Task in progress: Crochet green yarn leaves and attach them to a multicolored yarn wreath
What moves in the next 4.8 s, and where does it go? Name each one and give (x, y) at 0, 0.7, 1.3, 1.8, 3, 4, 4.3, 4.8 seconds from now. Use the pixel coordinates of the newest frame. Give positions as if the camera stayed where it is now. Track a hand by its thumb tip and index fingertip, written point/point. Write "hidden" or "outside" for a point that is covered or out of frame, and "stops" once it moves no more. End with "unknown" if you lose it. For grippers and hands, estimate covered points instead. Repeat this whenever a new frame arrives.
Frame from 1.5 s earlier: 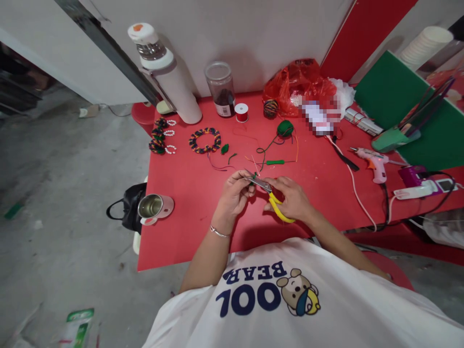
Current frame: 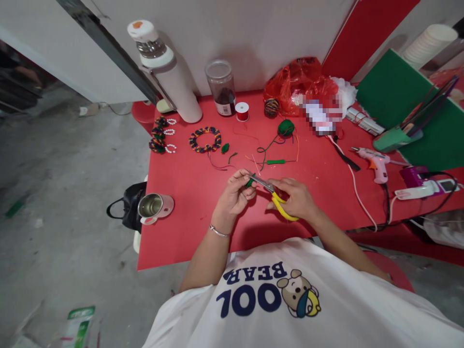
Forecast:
green crocheted leaf: (250, 182) (244, 174) (243, 176) (244, 178) (245, 179) (244, 176) stops
right hand: (262, 206)/(264, 182) (267, 200)/(262, 182) (261, 202)/(255, 190) (262, 204)/(257, 192) (265, 204)/(258, 194) (268, 195)/(264, 187) (267, 203)/(259, 188) (263, 201)/(262, 188)

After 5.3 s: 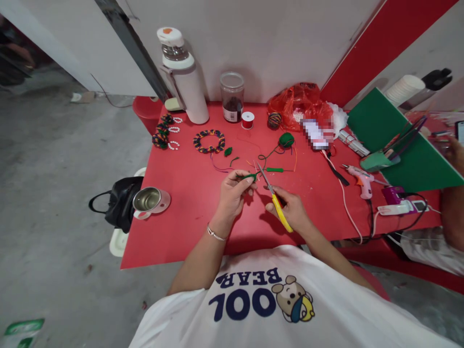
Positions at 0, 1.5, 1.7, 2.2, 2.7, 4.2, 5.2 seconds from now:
yellow-handled scissors: (274, 197) (273, 197) (279, 195) (316, 187) (319, 191) stops
left hand: (256, 178)/(248, 177) (253, 179)/(249, 176) (252, 178)/(248, 175) (258, 180)/(249, 176) (245, 177)/(252, 177) (254, 181)/(257, 179) (251, 174)/(245, 169)
right hand: (262, 204)/(263, 188) (261, 202)/(267, 183) (268, 197)/(274, 180) (319, 187)/(322, 179) (264, 161)/(255, 171) (256, 177)/(251, 167) (253, 180)/(249, 182)

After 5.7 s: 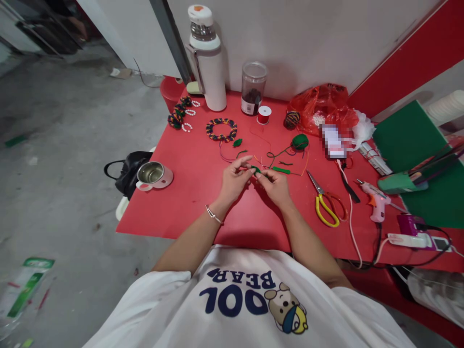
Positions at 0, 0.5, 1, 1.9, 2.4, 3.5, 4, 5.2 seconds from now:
yellow-handled scissors: (324, 201) (324, 201) (324, 201) (324, 201) (322, 198) (319, 196) (277, 199) (316, 193)
left hand: (256, 171)/(252, 157) (259, 168)/(253, 165) (257, 172)/(253, 171) (256, 170)/(251, 170) (254, 169)/(251, 167) (256, 173)/(249, 173) (256, 172)/(253, 173) (254, 171)/(250, 166)
right hand: (256, 174)/(255, 180) (255, 174)/(252, 179) (262, 168)/(260, 172) (274, 167)/(270, 165) (335, 211)/(337, 198) (307, 204)/(320, 187) (263, 205)/(273, 185) (302, 192)/(305, 183)

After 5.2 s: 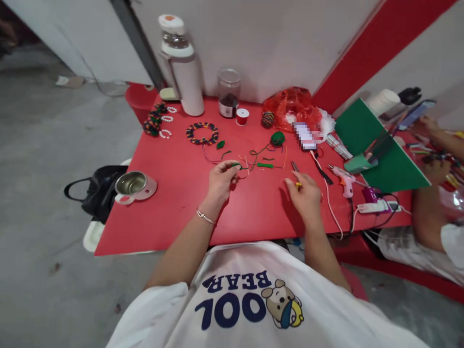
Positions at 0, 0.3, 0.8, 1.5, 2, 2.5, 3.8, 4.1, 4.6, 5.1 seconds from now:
green crocheted leaf: (236, 166) (241, 166) (227, 159) (261, 135) (255, 135) (249, 139) (249, 140) (249, 140) (247, 143) (247, 147)
green crocheted leaf: (220, 145) (220, 145) (220, 145) (220, 145) (234, 142) (245, 148) (242, 141) (241, 140) (240, 142) (244, 148)
right hand: (286, 180)/(288, 173) (241, 167)/(240, 166) (229, 160)/(225, 159) (264, 134)/(259, 134) (255, 136)/(252, 137) (250, 139)/(247, 138) (249, 143)/(247, 147) (248, 144)/(245, 149) (245, 146)/(245, 154) (246, 146)/(245, 148)

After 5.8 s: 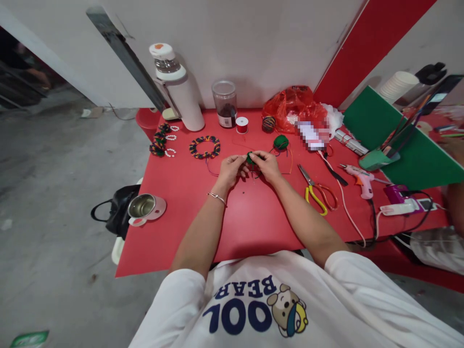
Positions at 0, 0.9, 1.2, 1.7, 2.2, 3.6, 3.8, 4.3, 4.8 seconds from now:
left hand: (250, 154)/(246, 161) (249, 157)/(246, 161) (248, 157)/(246, 161) (249, 163)/(246, 162) (246, 163)/(245, 164) (247, 164)/(246, 165) (248, 162)/(245, 164) (249, 164)/(248, 167) (252, 164)/(249, 169)

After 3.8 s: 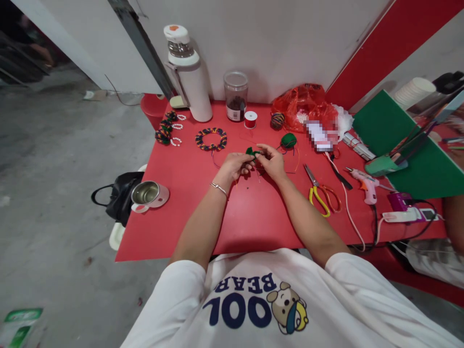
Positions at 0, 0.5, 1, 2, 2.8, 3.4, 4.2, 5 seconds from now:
green crocheted leaf: (257, 154) (257, 153) (261, 153) (267, 149) stops
green crocheted leaf: (249, 151) (251, 154) (254, 155) (242, 146) stops
green-handled crochet hook: hidden hidden hidden hidden hidden (274, 169) (280, 151) (280, 151)
left hand: (255, 157)/(252, 160) (255, 159)/(255, 162) (259, 160)/(256, 165) (244, 148)/(244, 159) (227, 149)/(229, 145) (241, 161)/(239, 162) (231, 176)/(236, 175) (268, 163)/(270, 159)
right hand: (256, 154)/(255, 146) (252, 155)/(251, 150) (255, 151)/(252, 152) (263, 149)/(262, 142) (265, 152)/(260, 146) (273, 170)/(273, 167) (264, 173)/(262, 173) (274, 164)/(270, 166)

